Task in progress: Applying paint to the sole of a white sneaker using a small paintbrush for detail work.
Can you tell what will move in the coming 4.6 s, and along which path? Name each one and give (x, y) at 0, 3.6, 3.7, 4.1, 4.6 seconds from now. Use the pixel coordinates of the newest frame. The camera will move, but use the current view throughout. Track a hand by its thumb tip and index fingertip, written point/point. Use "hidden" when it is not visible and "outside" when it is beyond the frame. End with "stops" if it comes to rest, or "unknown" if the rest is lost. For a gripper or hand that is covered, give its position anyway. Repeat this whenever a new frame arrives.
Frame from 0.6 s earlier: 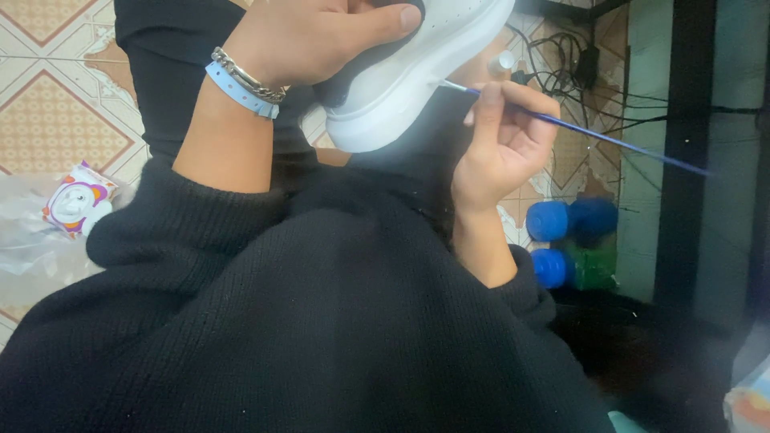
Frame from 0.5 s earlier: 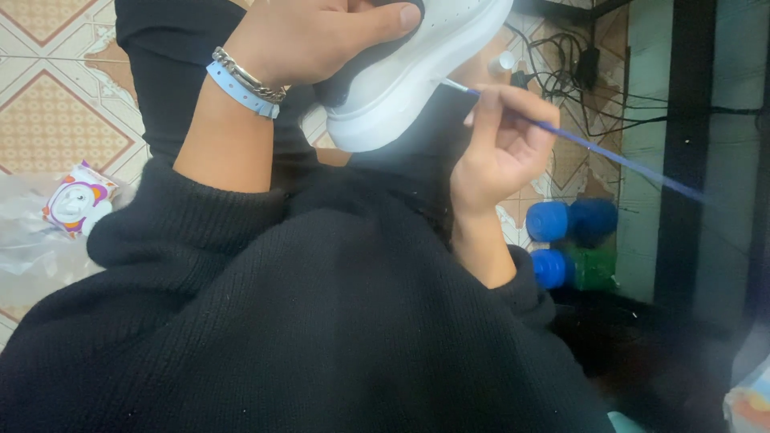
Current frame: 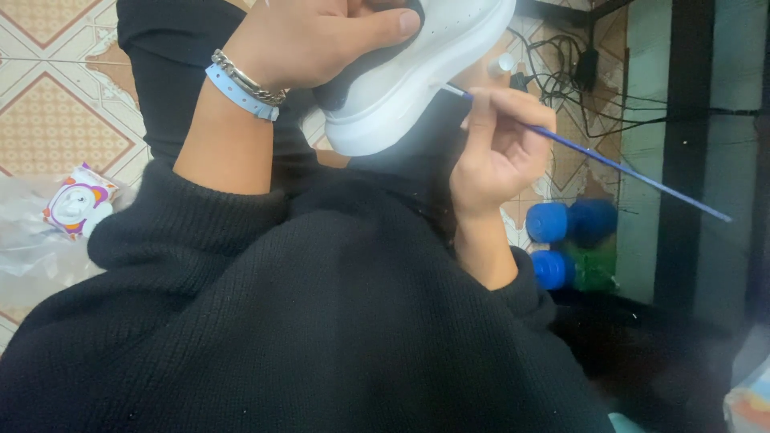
blue paintbrush: (582, 150) (581, 180) (571, 207) (588, 177) (584, 179)
left hand: (409, 19)/(355, 38) (407, 13)/(339, 34) (405, 15)/(341, 34) (407, 13)/(345, 37) (404, 16)/(338, 46)
right hand: (481, 98)/(489, 105) (500, 109)/(507, 116) (466, 130)/(480, 141) (497, 108)/(504, 117) (487, 119)/(502, 137)

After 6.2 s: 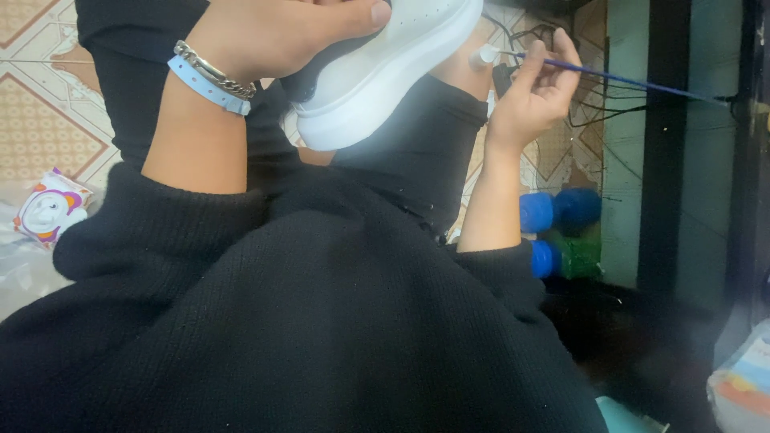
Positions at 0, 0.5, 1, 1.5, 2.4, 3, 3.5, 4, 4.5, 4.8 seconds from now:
blue paintbrush: (611, 77) (567, 113) (538, 159) (549, 160) (547, 153) (545, 163) (548, 162) (558, 159) (563, 154) (545, 172)
left hand: (376, 6)/(341, 23) (384, 8)/(331, 29) (392, 17)/(308, 52) (393, 23)/(330, 39) (392, 24)/(327, 38) (392, 27)/(325, 40) (387, 23)/(310, 43) (386, 17)/(302, 50) (382, 17)/(304, 54) (385, 19)/(319, 40)
right hand: (542, 50)/(561, 35) (484, 76)/(494, 80) (454, 94)/(458, 95) (463, 89)/(464, 90) (460, 85)/(466, 85) (445, 97)/(453, 102) (449, 101)/(458, 110) (461, 96)/(474, 107) (473, 92)/(481, 100) (459, 103)/(469, 112)

